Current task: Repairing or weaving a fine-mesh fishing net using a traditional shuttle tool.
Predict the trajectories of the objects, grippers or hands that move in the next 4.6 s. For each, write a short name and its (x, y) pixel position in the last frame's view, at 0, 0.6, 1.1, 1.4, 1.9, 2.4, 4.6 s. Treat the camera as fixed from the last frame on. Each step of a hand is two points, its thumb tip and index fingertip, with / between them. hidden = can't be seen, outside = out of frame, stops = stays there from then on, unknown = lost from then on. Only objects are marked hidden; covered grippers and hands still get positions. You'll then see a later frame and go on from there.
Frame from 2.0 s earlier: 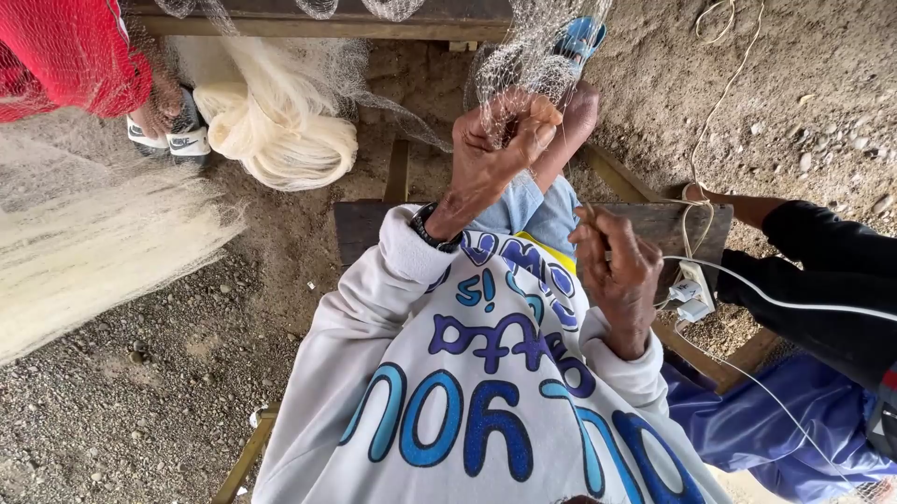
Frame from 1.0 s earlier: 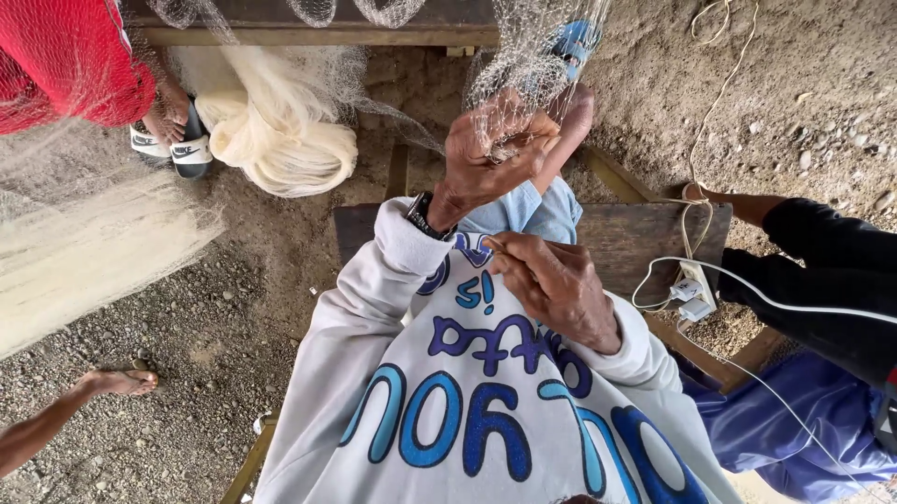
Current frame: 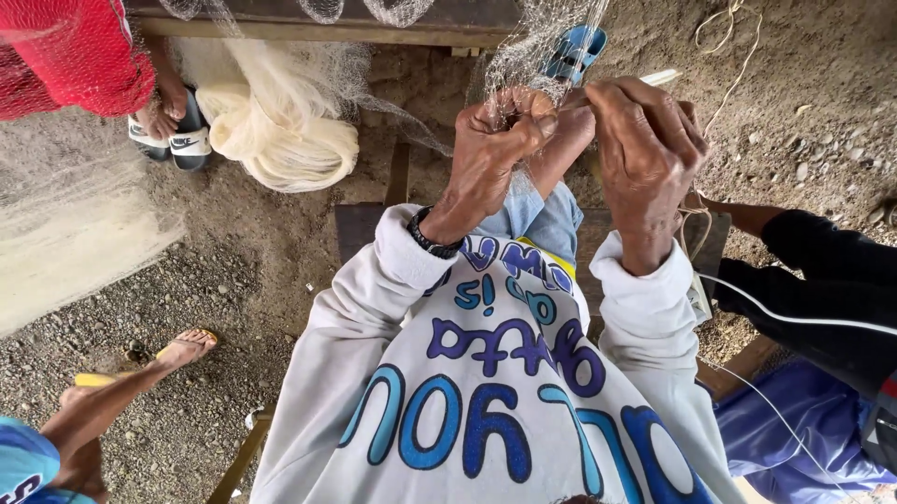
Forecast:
fine-mesh white fishing net: (530, 62) (537, 61) (537, 61) (523, 57) (517, 53) (513, 49) (529, 67)
netting shuttle with white line: (638, 85) (639, 68) (601, 85) (575, 65) (554, 123) (585, 275) (582, 167)
left hand: (549, 132)/(527, 136) (513, 132)/(549, 109) (564, 128)/(562, 114) (502, 94)/(515, 95) (539, 101)/(544, 98) (537, 114)/(517, 134) (551, 131)/(563, 104)
right hand: (608, 85)/(599, 81) (602, 80)/(596, 75) (595, 100)/(600, 85) (621, 115)/(621, 88) (554, 231)/(548, 231) (620, 209)/(601, 205) (584, 184)/(588, 181)

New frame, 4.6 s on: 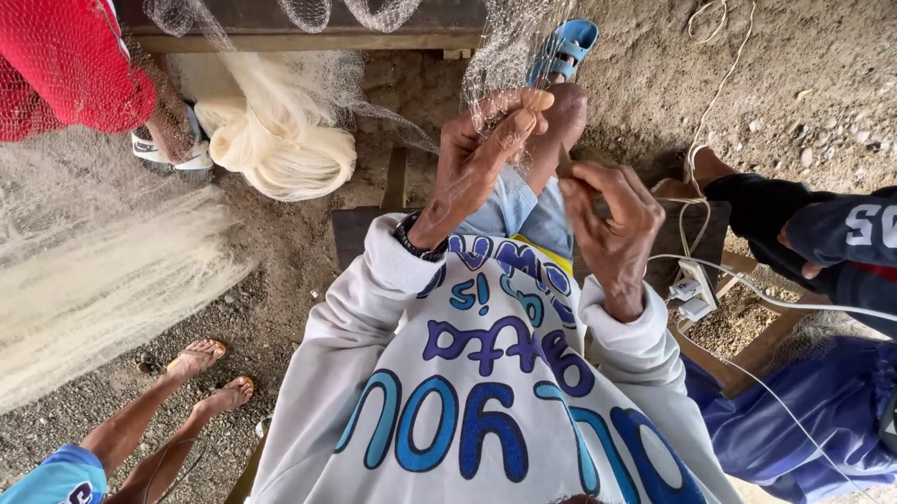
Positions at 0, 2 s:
fine-mesh white fishing net: (505, 64) (491, 46)
netting shuttle with white line: (566, 162) (528, 302)
left hand: (529, 127)/(540, 100) (514, 97)/(510, 74)
right hand: (569, 179)/(573, 175) (579, 248)/(565, 235)

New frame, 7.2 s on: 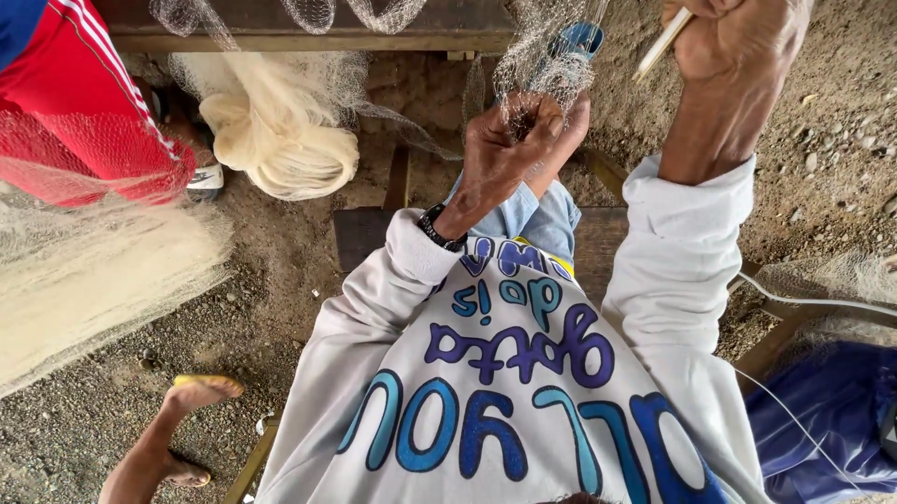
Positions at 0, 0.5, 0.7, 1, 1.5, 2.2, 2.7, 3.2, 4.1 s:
fine-mesh white fishing net: (541, 70) (514, 56) (520, 54) (536, 62) (543, 55) (554, 66) (545, 54) (540, 58) (516, 38)
netting shuttle with white line: hidden (772, 154) (680, 256) (464, 271) (604, 111) (582, 129) (585, 357) (702, 452) (682, 64)
left hand: (523, 114)/(507, 135) (520, 102)/(528, 91) (526, 106)/(528, 93) (529, 112)/(553, 110) (547, 98)/(545, 119) (554, 124)/(577, 114) (522, 98)/(537, 94) (524, 113)/(515, 112) (516, 94)/(532, 74)

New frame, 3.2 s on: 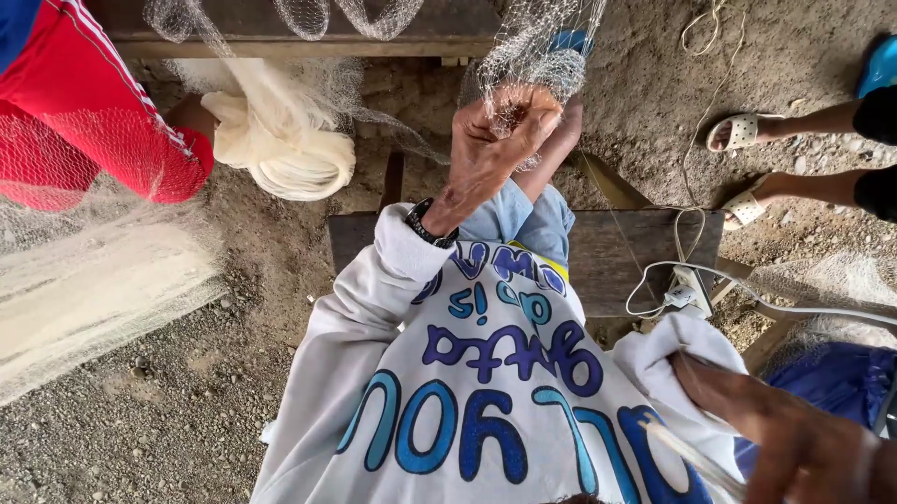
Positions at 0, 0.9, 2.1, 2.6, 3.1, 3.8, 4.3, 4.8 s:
fine-mesh white fishing net: (533, 64) (508, 47) (507, 50) (527, 53) (532, 64) (528, 66) (527, 66) (537, 48)
netting shuttle with white line: (694, 456) (671, 74) (553, 143) (774, 354) (604, 259) (593, 255) (489, 301) (664, 53)
left hand: (517, 119)/(509, 118) (508, 103)/(524, 83) (514, 111)/(524, 112) (514, 95)/(539, 105) (503, 108)/(551, 102) (493, 112)/(563, 93) (492, 110)/(567, 92) (504, 112)/(562, 99)
right hand: outside (630, 67)/(632, 67) (554, 236)/(554, 237) (857, 393)/(884, 420) (607, 280)/(609, 257) (592, 273)/(595, 252) (501, 316)/(490, 290) (670, 67)/(674, 62)

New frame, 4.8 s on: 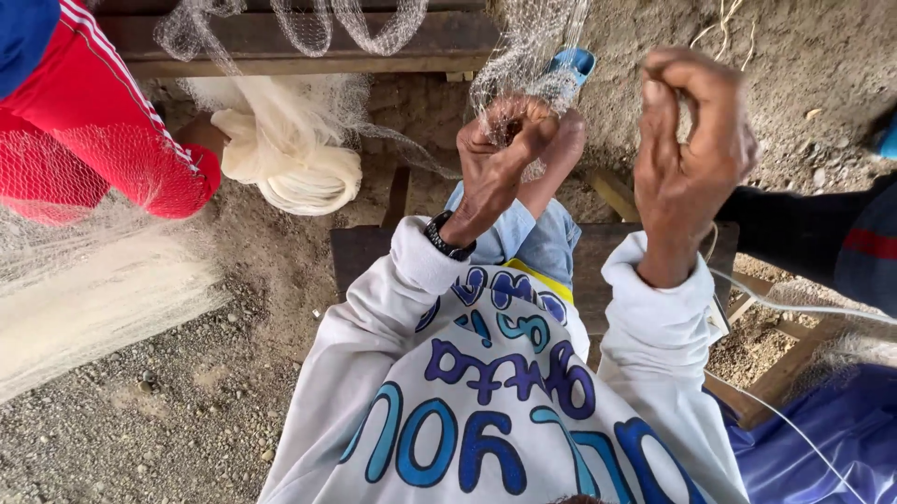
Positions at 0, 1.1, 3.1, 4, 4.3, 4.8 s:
netting shuttle with white line: (648, 74) (600, 80) (570, 179) (551, 266) (551, 257) (530, 254)
left hand: (496, 133)/(552, 120) (531, 145)/(562, 137) (534, 111)/(537, 104) (500, 120)/(532, 98) (518, 125)/(550, 117) (559, 134)/(544, 146)
right hand: (654, 88)/(659, 83) (592, 96)/(583, 92) (584, 197)/(583, 198) (550, 274)/(553, 265) (555, 267)/(557, 254) (536, 265)/(531, 261)

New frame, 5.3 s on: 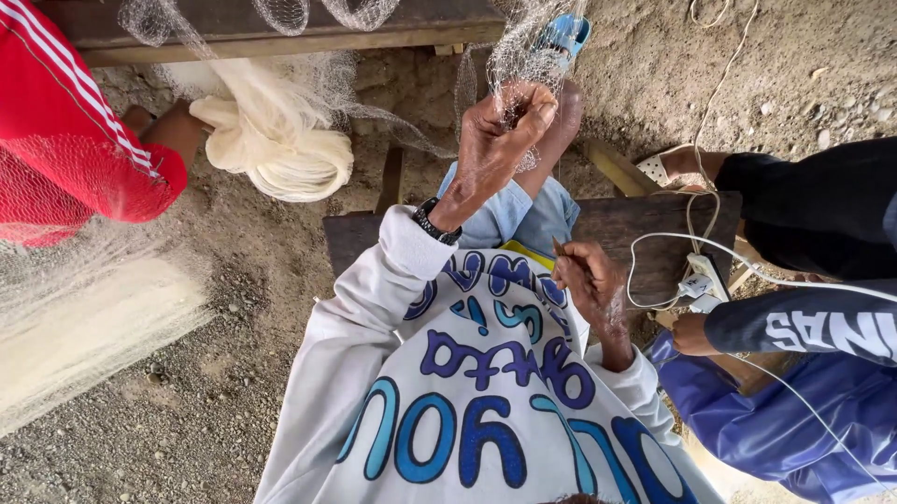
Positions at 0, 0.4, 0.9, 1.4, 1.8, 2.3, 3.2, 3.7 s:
fine-mesh white fishing net: (527, 59) (534, 61) (530, 55) (503, 56) (513, 62) (515, 55) (526, 50) (517, 50)
netting shuttle with white line: (558, 248) (548, 241) (573, 245) (589, 260) (448, 309) (521, 230) (718, 16) (619, 20)
left hand: (550, 110)/(549, 117) (530, 111)/(508, 121) (550, 100)/(551, 101) (489, 96)/(521, 111) (483, 107)/(546, 93) (450, 185)/(498, 127) (488, 96)/(497, 97) (529, 106)/(524, 111)
right hand: (563, 260)/(561, 256) (554, 252)/(552, 249) (575, 253)/(571, 248) (589, 271)/(587, 260) (465, 326)/(448, 302) (683, 144)/(609, 149) outside (593, 46)/(589, 41)

